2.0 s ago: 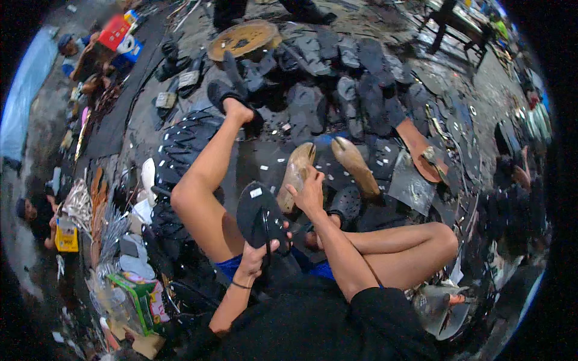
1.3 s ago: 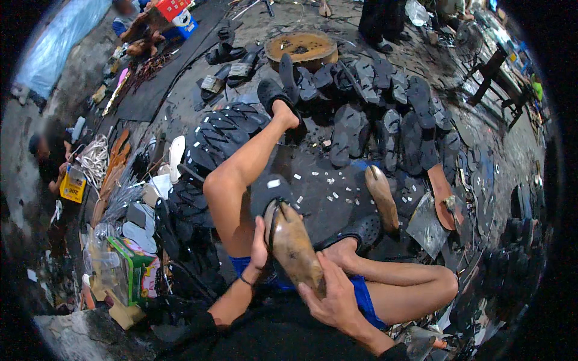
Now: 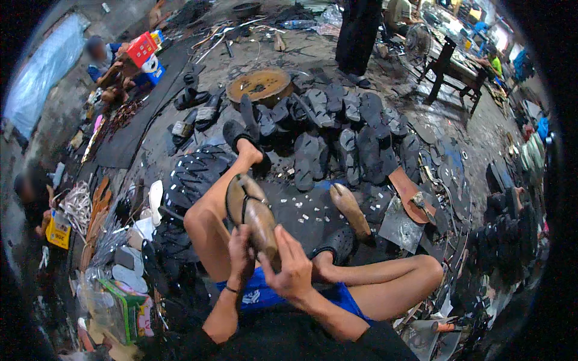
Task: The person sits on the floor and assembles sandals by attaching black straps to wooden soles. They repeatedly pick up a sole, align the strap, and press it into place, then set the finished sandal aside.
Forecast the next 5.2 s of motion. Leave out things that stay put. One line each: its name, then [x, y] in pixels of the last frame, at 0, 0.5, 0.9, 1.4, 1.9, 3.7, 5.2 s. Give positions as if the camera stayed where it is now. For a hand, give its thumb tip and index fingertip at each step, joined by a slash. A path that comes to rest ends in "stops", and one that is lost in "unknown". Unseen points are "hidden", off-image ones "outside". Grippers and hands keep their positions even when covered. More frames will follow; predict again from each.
wooden shoe last: [254, 217] [280, 242] [264, 235] [242, 256] [227, 263] [323, 303] [304, 239]
black flip-flop: [242, 209] [280, 235] [264, 228] [260, 249] [250, 258] [307, 302] [271, 249]
left hand: [244, 227]/[248, 222] [269, 258]/[275, 240] [256, 235]/[261, 234] [248, 131]/[254, 134] [243, 133]/[250, 135] [279, 335]/[292, 330] [253, 235]/[273, 219]
right hand: [265, 257]/[280, 228] [295, 264]/[306, 228] [276, 291]/[296, 257] [288, 287]/[276, 277] [290, 300]/[280, 303] outside/[316, 318] [297, 270]/[308, 243]

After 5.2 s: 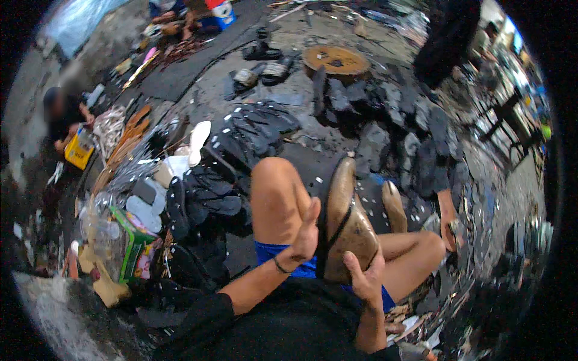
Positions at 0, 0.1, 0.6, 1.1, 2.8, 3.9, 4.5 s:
wooden shoe last: [350, 226] [351, 226] [345, 189] [344, 197] stops
black flip-flop: [327, 226] [325, 226] [279, 208] [242, 183] hidden hidden hidden
black flip-flop: hidden hidden hidden hidden [375, 165] [384, 162] [378, 147]
left hand: [316, 206]/[334, 196] [312, 196]/[328, 188] [249, 181]/[292, 172] [242, 195]/[225, 181] [341, 219]/[332, 191] [359, 171]/[361, 154] [373, 165]/[368, 164]
right hand: [348, 255]/[364, 231] [349, 250]/[362, 225] [351, 201]/[357, 182] [359, 185]/[365, 161] [361, 169]/[375, 173] [391, 180]/[402, 176] [394, 185]/[396, 184]

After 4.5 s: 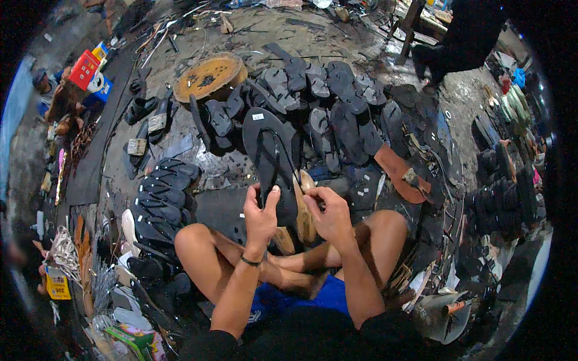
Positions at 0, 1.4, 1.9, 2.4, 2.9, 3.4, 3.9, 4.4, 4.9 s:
wooden shoe last: [306, 206] [306, 206] [306, 206] [306, 206] [306, 206] [316, 218] [249, 302] [232, 277] [249, 261]
black flip-flop: [272, 164] [283, 205] [311, 329] [304, 333] [271, 293] [259, 258] [229, 260] [223, 264] [236, 244]
left hand: [275, 188]/[271, 188] [279, 246]/[275, 240] [298, 341]/[306, 308] [299, 344]/[305, 323] [276, 305]/[269, 287] [255, 261]/[271, 244] [209, 273]/[244, 250] [213, 271]/[251, 249] [234, 271]/[260, 247]
right hand: [311, 194]/[314, 190] [300, 239]/[294, 227] [333, 331]/[326, 321] [330, 343]/[314, 326] [306, 277]/[307, 244] [331, 235]/[324, 223] [278, 327]/[283, 295] [255, 306]/[261, 279] [267, 296]/[275, 266]

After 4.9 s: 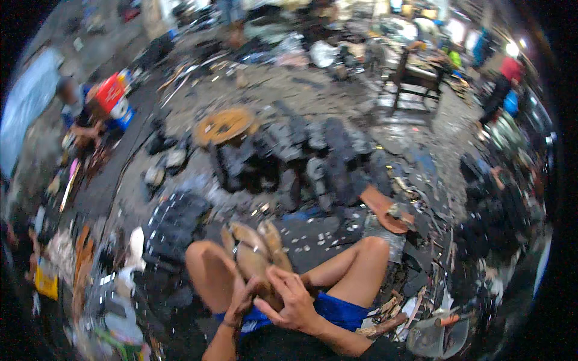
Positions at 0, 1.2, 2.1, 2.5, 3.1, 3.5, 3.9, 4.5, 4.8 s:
wooden shoe last: [253, 260] [255, 298] [262, 266] [324, 305] [331, 311] [331, 308] [316, 304] [298, 300] [276, 256]
black flip-flop: [242, 251] [259, 284] [247, 260] [313, 298] [311, 306] [319, 288] [289, 295] [285, 287] [253, 255]
left hand: [239, 271]/[261, 260] [263, 285]/[247, 261] [294, 307]/[248, 263] [286, 303]/[286, 305] [289, 336]/[291, 348] [286, 318]/[286, 300] [275, 324]/[268, 301] [271, 322]/[264, 297] [233, 248]/[254, 230]
right hand: [264, 296]/[273, 268] [285, 325]/[274, 306] [286, 336]/[297, 283] [349, 312]/[321, 291] [356, 329]/[326, 313] [328, 315]/[323, 282] [280, 323]/[294, 292] [280, 321]/[299, 284] [285, 288]/[293, 265]

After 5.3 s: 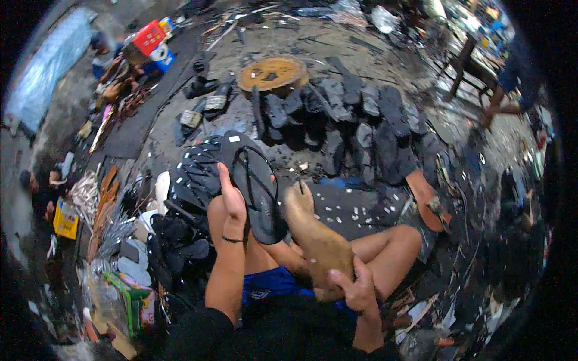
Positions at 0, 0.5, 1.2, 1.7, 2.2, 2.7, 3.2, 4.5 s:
wooden shoe last: [318, 244] [316, 217] [314, 189] [314, 189] [314, 189] [314, 189] [314, 189] [327, 187]
black flip-flop: [255, 187] [309, 235] [186, 199] [195, 204] [195, 204] [195, 204] [195, 204] hidden
black flip-flop: hidden hidden [151, 264] [149, 247] [139, 215] [167, 252] [167, 252] hidden
left hand: [225, 166]/[263, 160] [297, 210]/[326, 216] [180, 210]/[173, 209] [157, 239]/[150, 248] [141, 220]/[143, 219] [193, 269]/[169, 271] [196, 296]/[187, 302] [185, 254]/[166, 248]
right hand: [330, 267]/[336, 246] [326, 201]/[326, 180] [313, 211]/[319, 196] [332, 213]/[337, 203] [331, 216]/[336, 205] [328, 218]/[334, 205] [319, 218]/[323, 204] [329, 215]/[337, 202]

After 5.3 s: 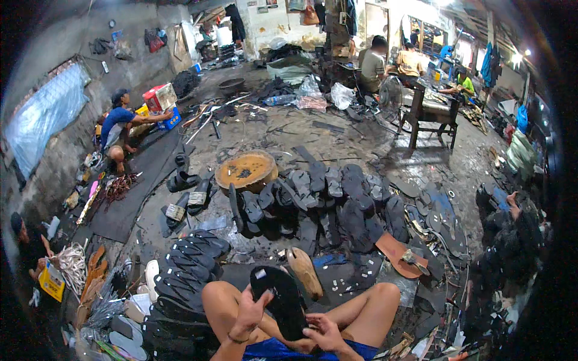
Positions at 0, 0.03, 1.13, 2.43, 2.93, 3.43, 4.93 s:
wooden shoe last: [305, 272] [305, 272] [305, 272] [291, 342] [259, 328] [286, 309] [269, 314]
black flip-flop: [280, 301] [282, 305] outside [250, 299] [248, 323] [280, 300] [253, 306]
left hand: [274, 292]/[267, 278] [274, 296]/[269, 282] outside/[289, 359] [244, 304]/[271, 299] [237, 324]/[265, 316] [278, 330]/[282, 300] [292, 345]/[251, 307]
right hand: [308, 327]/[309, 310] [309, 331]/[311, 313] outside/[295, 360] outside/[310, 343] [270, 352]/[280, 329] [292, 334]/[300, 308] outside/[301, 329]

